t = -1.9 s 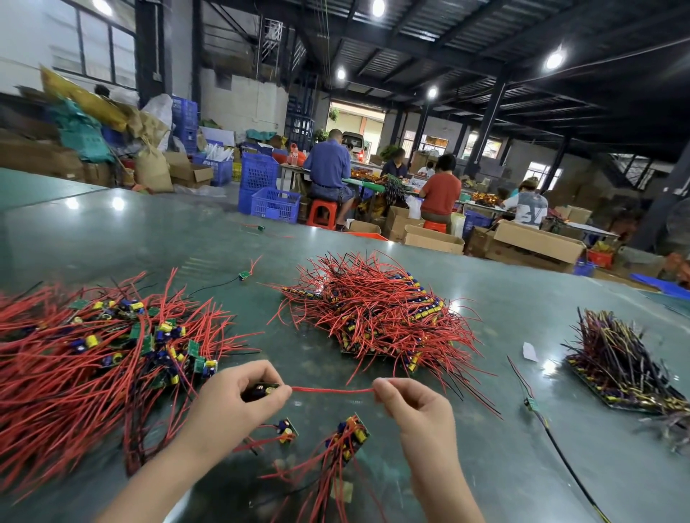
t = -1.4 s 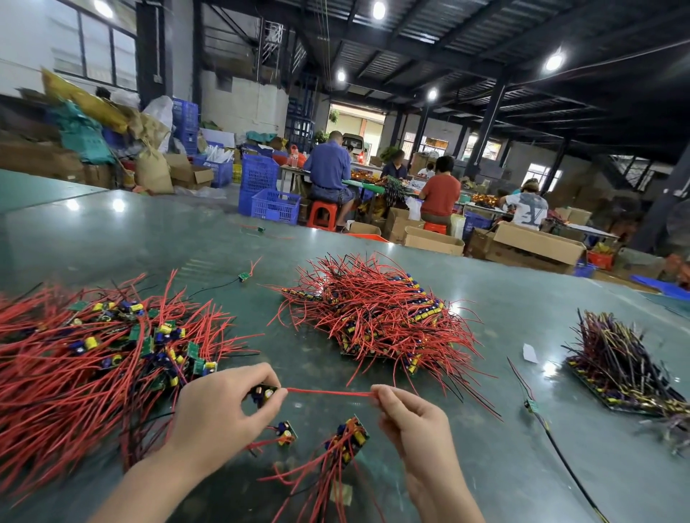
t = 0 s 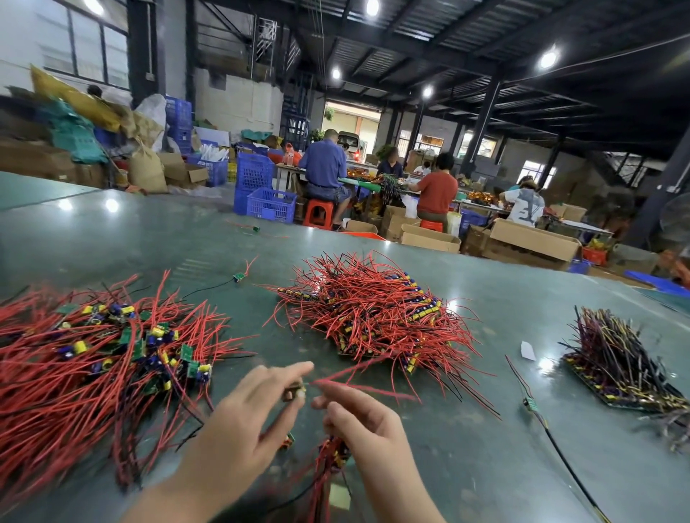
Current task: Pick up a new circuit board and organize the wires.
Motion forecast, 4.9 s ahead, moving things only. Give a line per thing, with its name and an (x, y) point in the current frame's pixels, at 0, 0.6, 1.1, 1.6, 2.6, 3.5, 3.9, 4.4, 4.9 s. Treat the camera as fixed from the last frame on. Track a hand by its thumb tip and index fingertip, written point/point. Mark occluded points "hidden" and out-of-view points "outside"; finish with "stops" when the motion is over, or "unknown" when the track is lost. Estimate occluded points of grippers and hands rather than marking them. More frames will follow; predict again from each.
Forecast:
small circuit board with red and black wires: (293, 390) (322, 406) (313, 407) (332, 399) (346, 379) hidden hidden hidden hidden
small circuit board with red and black wires: (286, 441) (286, 441) (286, 441) (286, 441) (286, 441) (286, 441) (272, 447) (311, 413) (312, 418)
left hand: (303, 400)/(318, 366) (324, 434)/(325, 403) (306, 409)/(296, 415) (294, 397)/(290, 411) (248, 368)/(256, 391) (221, 352)/(216, 316) (273, 440)/(312, 438) (311, 423)/(310, 356) (289, 429)/(324, 400)
right hand: (327, 408)/(314, 390) (338, 394)/(332, 404) (351, 390)/(337, 399) (389, 378)/(374, 385) (412, 370)/(389, 375) (380, 388)/(370, 372) (375, 391)/(365, 377) (320, 425)/(307, 378) (313, 428)/(303, 397)

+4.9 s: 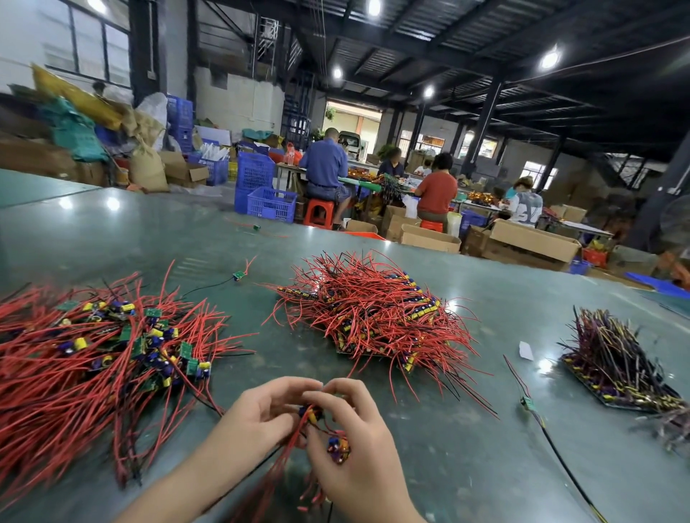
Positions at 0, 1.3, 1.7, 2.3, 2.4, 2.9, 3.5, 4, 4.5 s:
small circuit board with red and black wires: (310, 414) (330, 422) (326, 415) (323, 413) (323, 410) (309, 412) (293, 425) (264, 411) (268, 412)
left hand: (288, 426)/(323, 397) (335, 455)/(335, 442) (312, 428)/(328, 421) (321, 423)/(308, 421) (319, 417)/(309, 419) (334, 411)/(335, 415) (313, 408)/(297, 435) (305, 413)/(288, 420) (305, 407)/(305, 411)
right hand: (312, 424)/(302, 394) (331, 399)/(327, 404) (338, 390)/(332, 398) (340, 394)/(339, 404) (341, 394)/(341, 403) (329, 399)/(329, 408) (310, 418)/(307, 432) (320, 417)/(324, 427) (355, 385)/(349, 404)

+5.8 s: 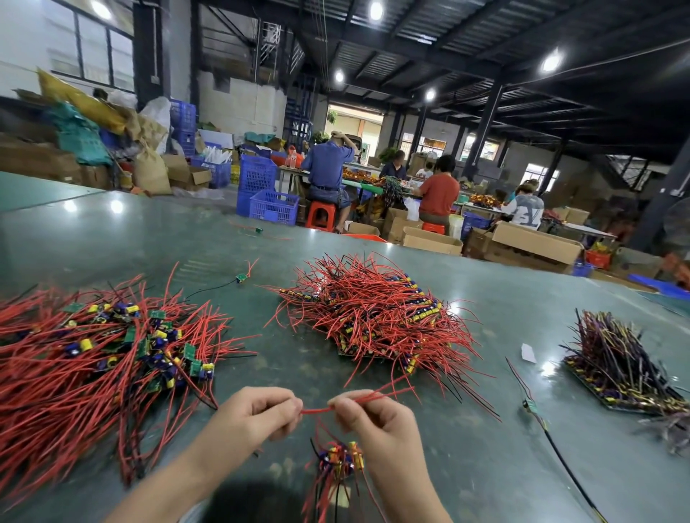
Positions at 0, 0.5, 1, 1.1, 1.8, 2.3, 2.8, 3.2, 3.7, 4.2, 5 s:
small circuit board with red and black wires: (278, 411) (271, 406) (252, 374) (253, 363) (263, 352) (321, 388) (329, 417) (328, 429) (325, 432) (288, 418) (264, 399)
left hand: (304, 404)/(288, 436) (296, 399)/(275, 431) (256, 371)/(277, 366) (250, 361)/(261, 345) (255, 378)/(248, 358) (320, 417)/(312, 412) (316, 404)/(331, 402) (338, 434)/(343, 446) (339, 435)/(334, 438) (315, 410)/(282, 418) (296, 381)/(257, 416)
right hand: (332, 406)/(326, 415) (366, 385)/(362, 382) (421, 369)/(397, 359) (407, 374)/(382, 367) (299, 422)/(278, 396) (326, 387)/(319, 374) (325, 400)/(318, 406) (330, 416)/(324, 408) (347, 399)/(344, 404) (342, 392)/(336, 392) (377, 382)/(381, 373)

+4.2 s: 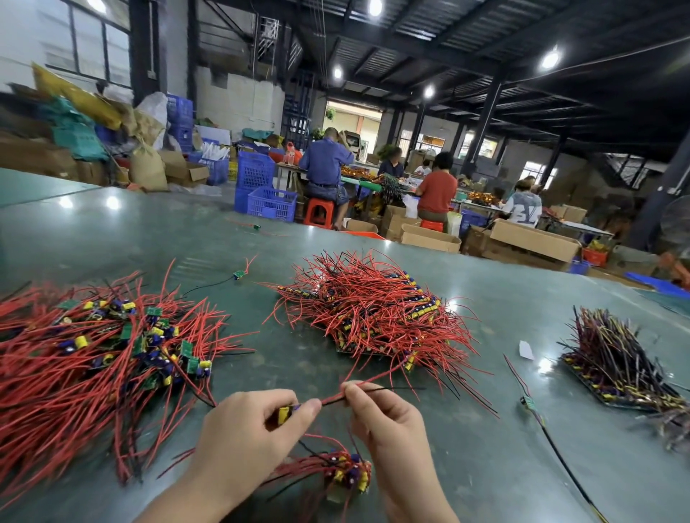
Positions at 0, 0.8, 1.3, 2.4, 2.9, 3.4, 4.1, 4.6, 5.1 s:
small circuit board with red and black wires: (287, 415) (262, 396) (245, 387) (240, 363) stops
strip of joined circuit boards with wires: (348, 470) (348, 470) (348, 470) (355, 422) (347, 424) (329, 407) (325, 405) (323, 411) (322, 417)
left hand: (314, 407)/(281, 415) (294, 378)/(256, 413) (277, 364)/(241, 401) (334, 426)/(327, 408) (331, 480)/(353, 431) (322, 437)/(329, 422) (320, 424)/(322, 408) (317, 431)/(323, 413) (315, 436)/(323, 423)
right hand: (341, 390)/(335, 389) (376, 379)/(380, 370) (387, 379)/(383, 374) (368, 395)/(365, 397) (368, 383)/(360, 382) (365, 399)/(353, 379) (331, 405)/(328, 389) (328, 407)/(324, 419) (329, 416)/(321, 429)

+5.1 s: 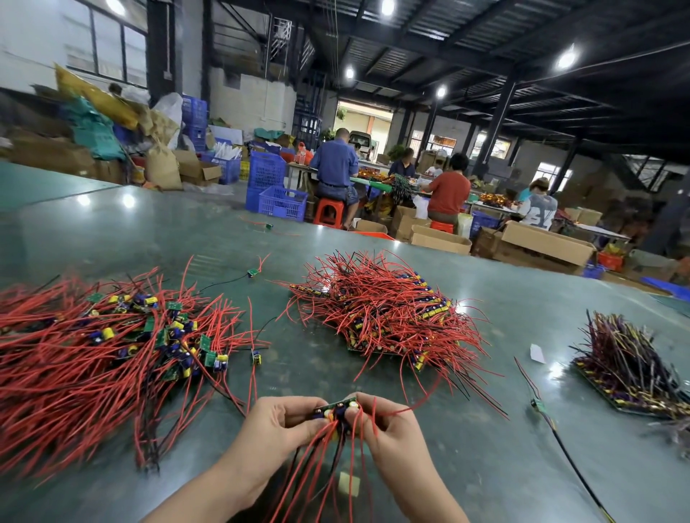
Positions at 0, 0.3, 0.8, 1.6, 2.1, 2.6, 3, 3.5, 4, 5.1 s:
strip of joined circuit boards with wires: (336, 411) (332, 418) (312, 433) (324, 442) stops
small circuit board with red and black wires: hidden hidden (363, 393) (348, 411) (340, 416) (344, 410) (344, 411) (345, 417) (340, 427) (332, 411)
left hand: (328, 430)/(336, 417) (326, 435)/(332, 421) (310, 412)/(321, 384) (330, 424)/(332, 405) (335, 422)/(336, 426) (318, 409)/(328, 399) (336, 409)/(338, 377) (347, 429)/(359, 420) (336, 434)/(338, 439) (323, 425)/(332, 423)
right hand: (343, 411)/(334, 423) (339, 414)/(331, 427) (358, 396)/(352, 383) (320, 424)/(330, 411) (323, 432)/(328, 421) (332, 419)/(334, 392) (336, 404)/(335, 392) (343, 403)/(339, 405) (356, 397)/(344, 402) (420, 374)/(415, 376)

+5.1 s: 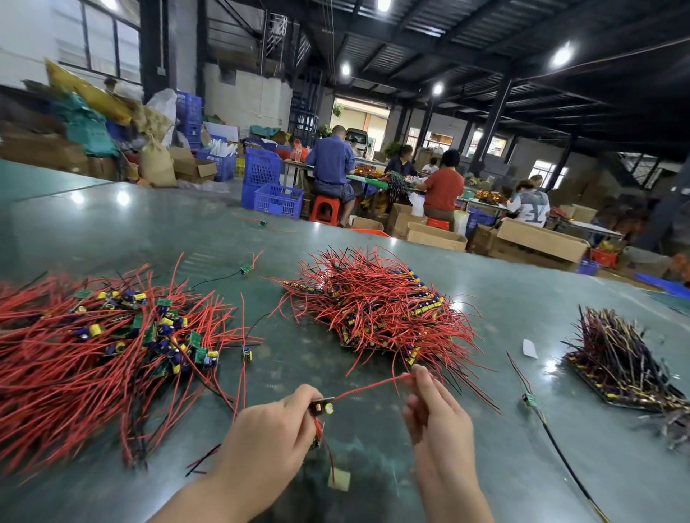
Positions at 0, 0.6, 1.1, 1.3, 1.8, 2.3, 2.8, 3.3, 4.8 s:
small circuit board with red and black wires: (321, 407) (303, 395) (316, 402) (305, 372) (269, 354) (344, 390) (332, 413) (319, 420) (218, 350)
left hand: (311, 421)/(321, 419) (294, 393)/(302, 404) (324, 404)/(308, 415) (298, 370)/(314, 378) (274, 360)/(279, 352) (333, 421)/(336, 391) (345, 438)/(342, 436) (342, 420)/(347, 438) (235, 343)/(230, 336)
right hand: (411, 369)/(406, 372) (413, 368)/(406, 363) (425, 360)/(410, 355) (411, 365)/(394, 355) (394, 376)/(378, 369) (354, 383)/(342, 379) (342, 395)/(336, 403) (352, 387)/(348, 392) (404, 382)/(400, 371)

